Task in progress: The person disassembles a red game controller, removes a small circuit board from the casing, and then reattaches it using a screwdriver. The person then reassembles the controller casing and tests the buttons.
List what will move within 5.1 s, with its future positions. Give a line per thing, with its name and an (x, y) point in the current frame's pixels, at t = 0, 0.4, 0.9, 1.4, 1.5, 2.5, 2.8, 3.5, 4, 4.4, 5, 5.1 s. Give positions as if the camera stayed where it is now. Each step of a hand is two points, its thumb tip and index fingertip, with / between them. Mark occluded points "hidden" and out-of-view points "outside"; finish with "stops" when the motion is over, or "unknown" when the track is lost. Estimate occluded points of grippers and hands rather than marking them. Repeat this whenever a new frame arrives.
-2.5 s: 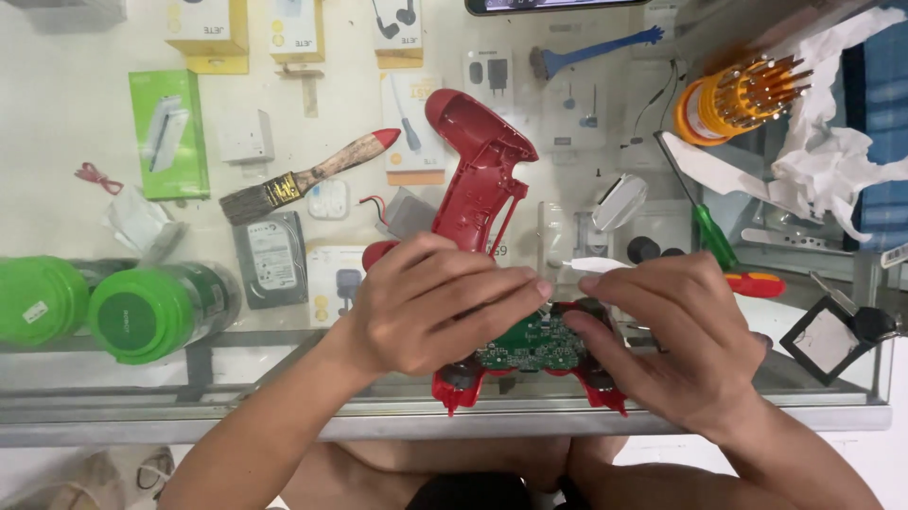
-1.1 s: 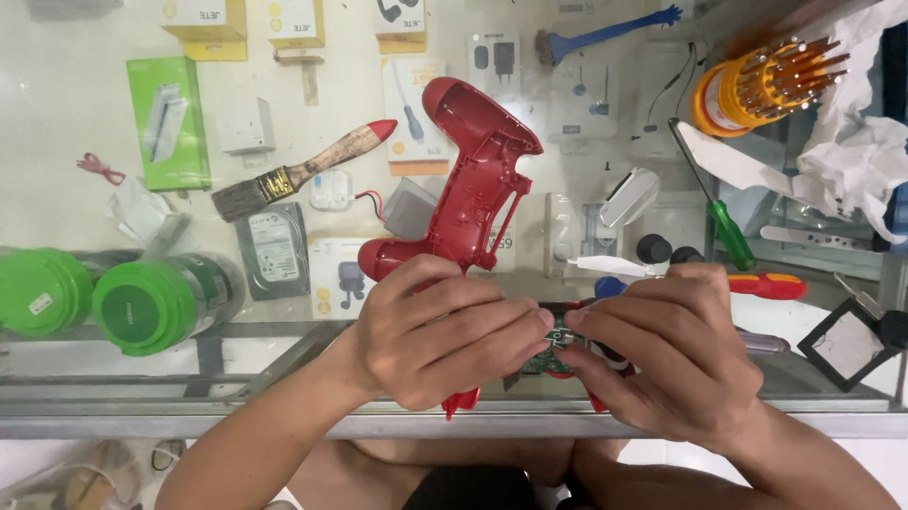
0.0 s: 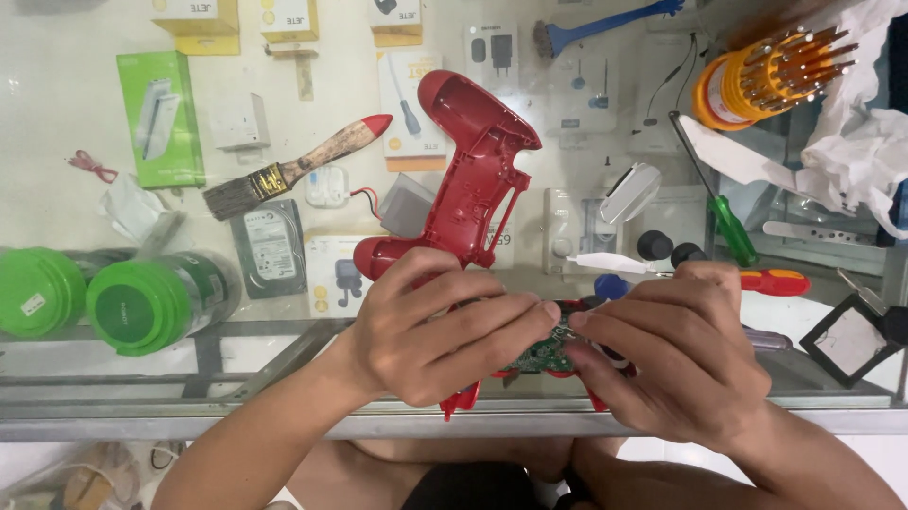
red controller back shell: (468, 181) (468, 181) (468, 181) (459, 186) (460, 187) (448, 201) (436, 204) (425, 202) stops
small green circuit board: (563, 329) (558, 339) (582, 318) (601, 287) (602, 285) (480, 229) (475, 220) (476, 225) (471, 228) (472, 232) stops
left hand: (525, 314)/(547, 310) (533, 311)/(553, 308) (510, 252)/(491, 209) (459, 204)/(446, 175) (463, 215)/(450, 176) (444, 223)/(472, 200) (439, 224)/(470, 206) (434, 220)/(467, 209) (447, 220)/(467, 202) (449, 216)/(461, 199) (442, 215)/(457, 203) (441, 214)/(456, 203)
right hand: (565, 345)/(583, 324) (587, 340)/(573, 329) (606, 328)/(609, 320) (613, 295)/(619, 300) (609, 292)/(616, 297) (504, 245)/(492, 237) (506, 237)/(486, 225) (507, 223)/(486, 218) (494, 220)/(482, 209) (488, 222)/(482, 207) (482, 210)/(487, 213) (480, 213)/(485, 215)

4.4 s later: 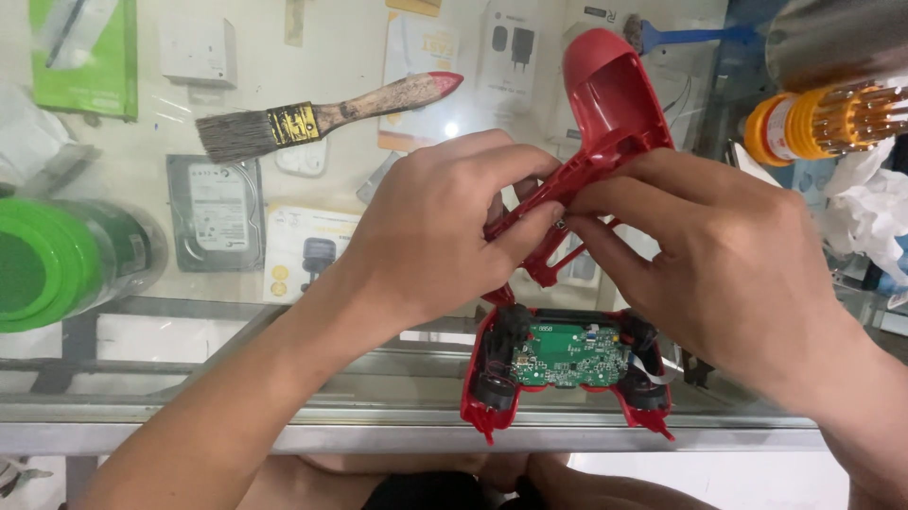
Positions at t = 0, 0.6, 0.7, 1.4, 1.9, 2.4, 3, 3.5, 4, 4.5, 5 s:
red controller back shell: (572, 180) (566, 183) (566, 183) (579, 181) (578, 177) (578, 167) (579, 166) (573, 185) (597, 193) stops
left hand: (550, 202)/(561, 186) (547, 200)/(554, 190) (546, 199)/(552, 190) (550, 196)/(559, 184) (554, 195)/(557, 192) (577, 187)/(560, 198) (570, 185)/(562, 194) (537, 222)/(560, 185) (557, 219)/(556, 195) stops
right hand: (580, 216)/(582, 199) (577, 202)/(587, 206) (573, 205)/(583, 209) (573, 234)/(579, 211) (580, 215)/(581, 203) (587, 191)/(579, 212) (586, 173)/(581, 201) (608, 181)/(588, 191) (642, 234)/(652, 225) (648, 267)/(629, 248) (637, 255)/(576, 228)

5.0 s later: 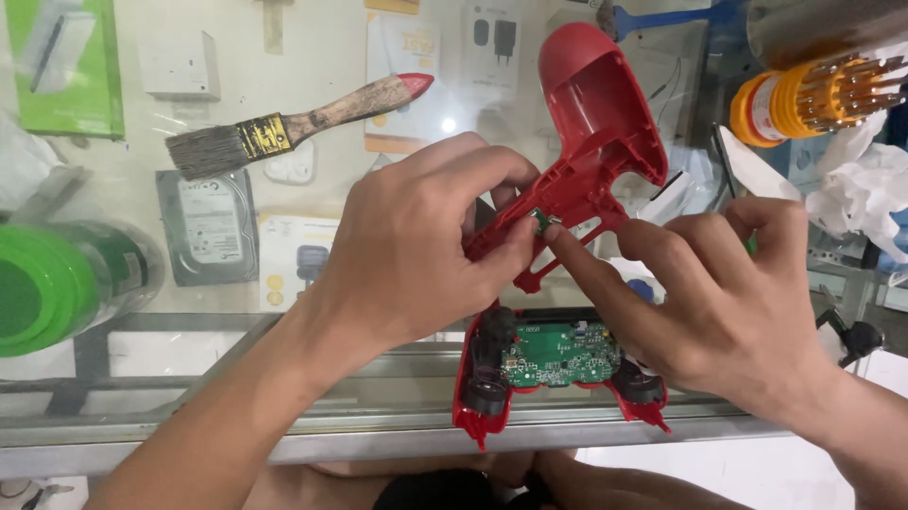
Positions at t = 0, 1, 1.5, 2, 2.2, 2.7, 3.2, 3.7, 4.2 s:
red controller back shell: (565, 195) (513, 154) (519, 168) (527, 182) (530, 184) (535, 187) (551, 192) stops
small green circuit board: (545, 222) (540, 172) (540, 197) (544, 212) (548, 218) (555, 219) (569, 216) (562, 220) (558, 230)
left hand: (526, 216)/(529, 197) (535, 190)/(507, 158) (551, 213)/(519, 173) (549, 236)/(528, 191) (549, 243)/(531, 193) (553, 243)/(537, 194) (544, 232)/(514, 231) (540, 244)/(511, 238) (539, 248)/(521, 233)
right hand: (617, 248)/(553, 224) (554, 265)/(569, 189) (552, 288)/(570, 218) (557, 301)/(583, 244) (559, 303)/(586, 246) (565, 304)/(587, 253) (599, 273)/(645, 224) (600, 225)/(596, 200) (598, 222)/(591, 211)

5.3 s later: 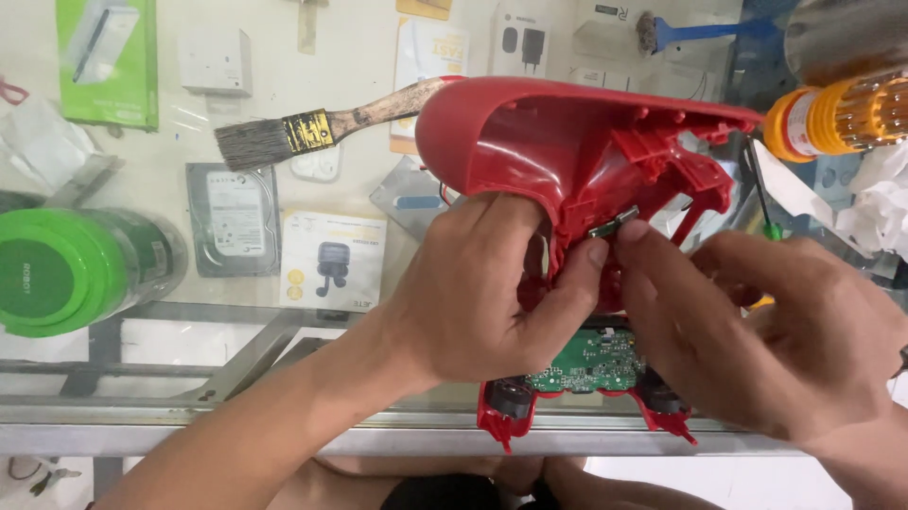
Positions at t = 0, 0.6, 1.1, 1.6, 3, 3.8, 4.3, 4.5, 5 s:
red controller back shell: (596, 191) (596, 194) (592, 198) (594, 206) (601, 201) (524, 153) (487, 122) (503, 132) (551, 159)
small green circuit board: (611, 224) (612, 234) (610, 244) (608, 252) (606, 241) (564, 182) (522, 126) (536, 135) (575, 165)
left hand: (591, 250)/(571, 237) (588, 253)/(557, 234) (584, 259)/(558, 235) (583, 265)/(566, 245) (596, 260)/(569, 242) (559, 195)/(547, 156) (511, 134)/(499, 109) (520, 145)/(513, 129) (563, 188)/(554, 188)
right hand: (661, 255)/(631, 237) (591, 308)/(617, 259) (599, 349)/(606, 296) (587, 340)/(611, 288) (606, 370)/(630, 322) (866, 299)/(864, 277) (644, 250)/(650, 232) (621, 238)/(634, 228) (684, 209)/(688, 199)

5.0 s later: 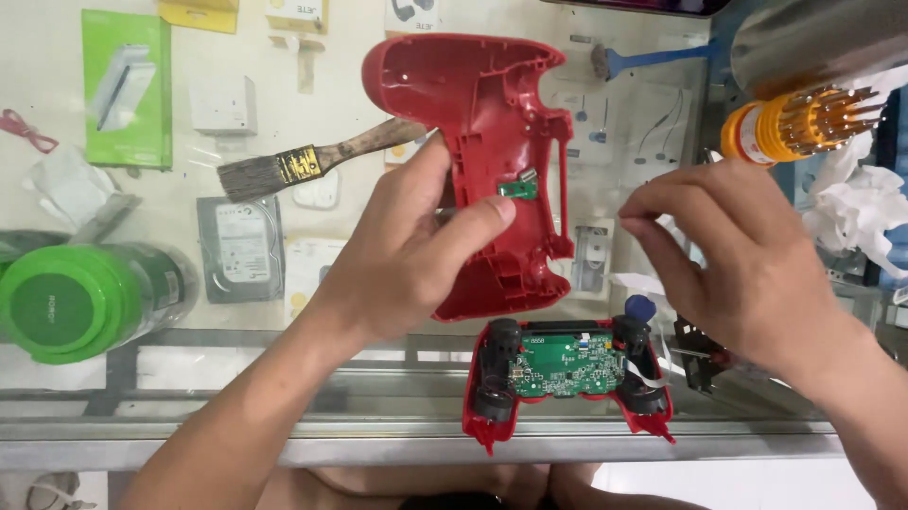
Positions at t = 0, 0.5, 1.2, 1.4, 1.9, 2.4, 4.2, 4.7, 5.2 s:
red controller back shell: (497, 181) (527, 214) (497, 200) (487, 205) (482, 207) (483, 204) (522, 229) (522, 234) (538, 252)
small green circuit board: (518, 186) (541, 227) hidden hidden hidden hidden (543, 228) (539, 237) (553, 255)
screwdriver with clear and red handle: (718, 358) (718, 358) (718, 358) (718, 358) (718, 358) (718, 358) (834, 348) hidden hidden
left hand: (508, 206)/(503, 206) (536, 244)/(523, 249) (510, 236)/(477, 253) (503, 235)/(474, 255) (496, 247)/(462, 257) (501, 248)/(463, 258) (522, 281)/(545, 188) (545, 293)/(559, 201) (529, 316)/(577, 202)
right hand: (633, 220)/(635, 211) (597, 246)/(599, 225) (569, 224)/(560, 209) (580, 216)/(574, 215) (598, 222)/(586, 231) (618, 234)/(595, 201) (838, 358)/(835, 339) unknown

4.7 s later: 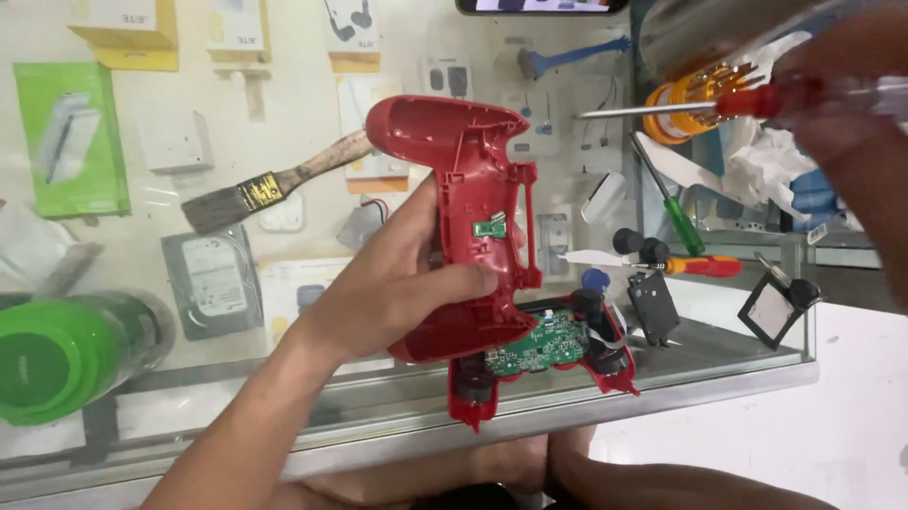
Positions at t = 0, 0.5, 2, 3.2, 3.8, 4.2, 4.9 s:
red controller back shell: (475, 227) (494, 241) (500, 255) (504, 260) stops
small green circuit board: (491, 227) (507, 241) (514, 256) (516, 266) stops
screwdriver with clear and red handle: hidden hidden (655, 293) (657, 304) (642, 305) (632, 301) (627, 301)
left hand: (500, 275)/(506, 192) (493, 299)/(522, 192) (468, 265)/(537, 239) (470, 270)/(537, 244) (473, 271)/(537, 252) (476, 271)/(538, 255) (480, 275)/(541, 260)

